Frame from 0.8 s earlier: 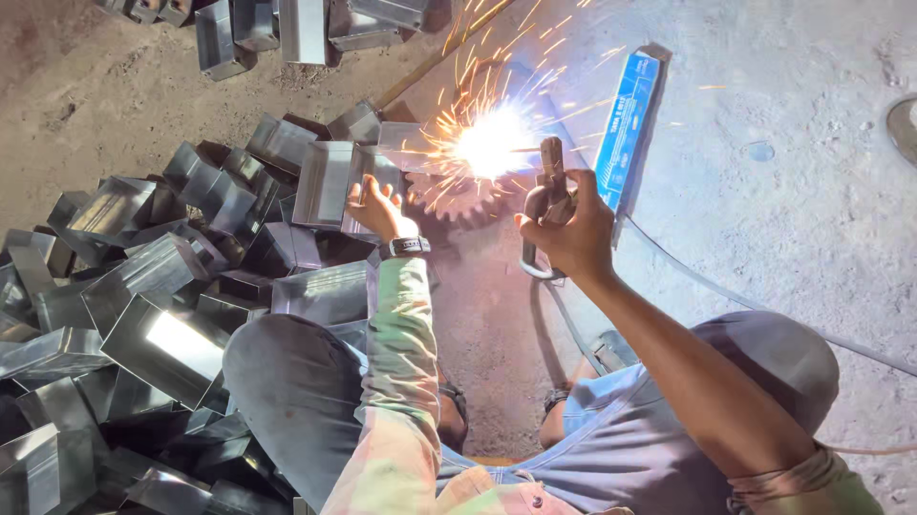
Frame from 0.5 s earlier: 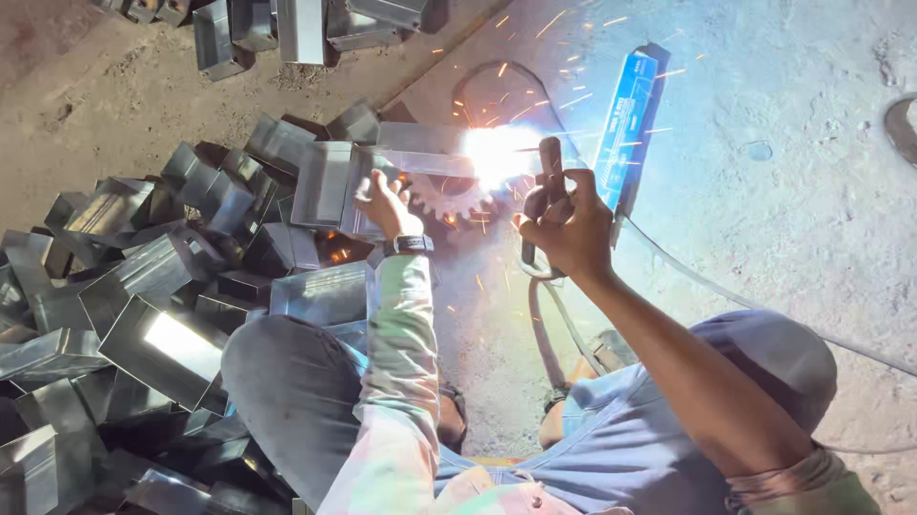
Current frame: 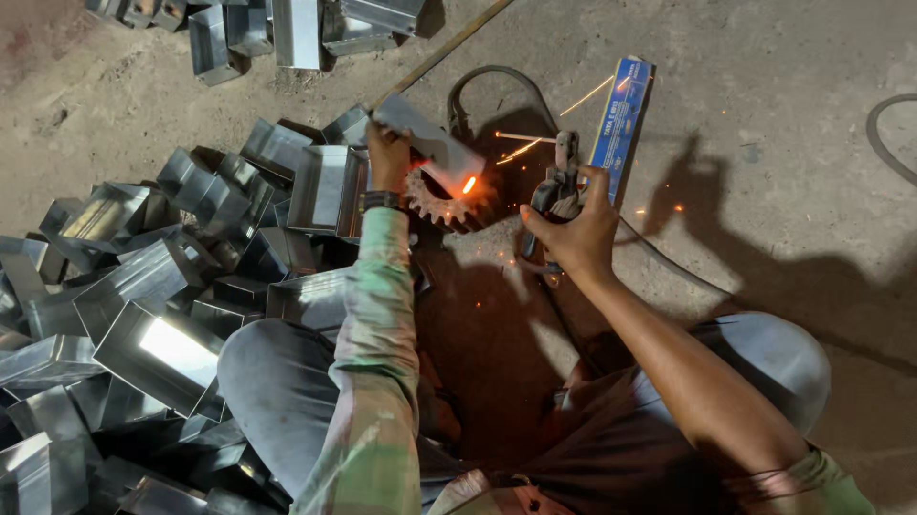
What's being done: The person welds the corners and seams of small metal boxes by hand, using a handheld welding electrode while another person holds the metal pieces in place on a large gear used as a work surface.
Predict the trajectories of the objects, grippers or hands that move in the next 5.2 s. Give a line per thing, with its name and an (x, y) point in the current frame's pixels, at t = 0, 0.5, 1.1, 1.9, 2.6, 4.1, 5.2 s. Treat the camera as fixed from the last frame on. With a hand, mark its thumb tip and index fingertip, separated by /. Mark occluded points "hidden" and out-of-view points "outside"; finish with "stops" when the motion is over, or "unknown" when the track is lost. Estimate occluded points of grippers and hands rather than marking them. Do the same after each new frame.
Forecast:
welding electrode holder with rod: (557, 190) (552, 194) (545, 199) (548, 196) (544, 197) (581, 169) (532, 188)
small rectangular metal box: (428, 146) (444, 175) (439, 181) (439, 181) (439, 181) hidden hidden
small rectangular metal box: (358, 193) (358, 193) (358, 193) (358, 193) (358, 193) (358, 193) (394, 153)
left hand: (406, 126)/(397, 122) (456, 155)/(458, 150) (359, 145)/(357, 145) (346, 151)/(343, 152) (349, 153)/(346, 155) unknown
right hand: (525, 208)/(576, 170) (522, 210)/(574, 174) (516, 220)/(568, 178) (521, 218)/(565, 181) (515, 220)/(560, 185) (547, 173)/(609, 155) (506, 203)/(555, 166)

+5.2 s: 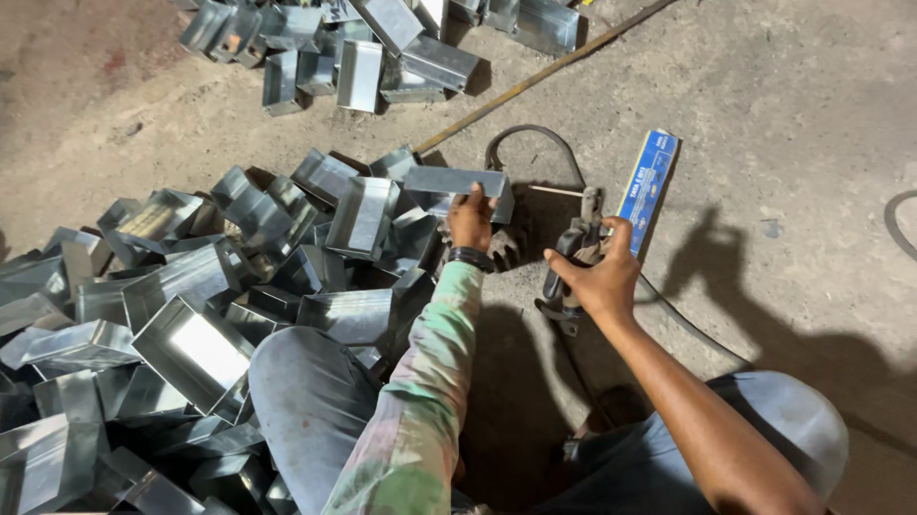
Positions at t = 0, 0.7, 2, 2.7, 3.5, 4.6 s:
small rectangular metal box: (454, 192) (472, 193) (472, 193) (467, 177) (478, 201) (482, 204)
left hand: (474, 187)/(472, 189) (413, 258)/(410, 256) (419, 253)/(419, 253) (461, 172)/(456, 174) (424, 181)/(421, 178) (478, 203)/(459, 167)
right hand: (551, 252)/(604, 223) (546, 258)/(593, 219) (549, 261)/(585, 230) (555, 242)/(612, 215) (545, 257)/(599, 225) (544, 248)/(600, 220)

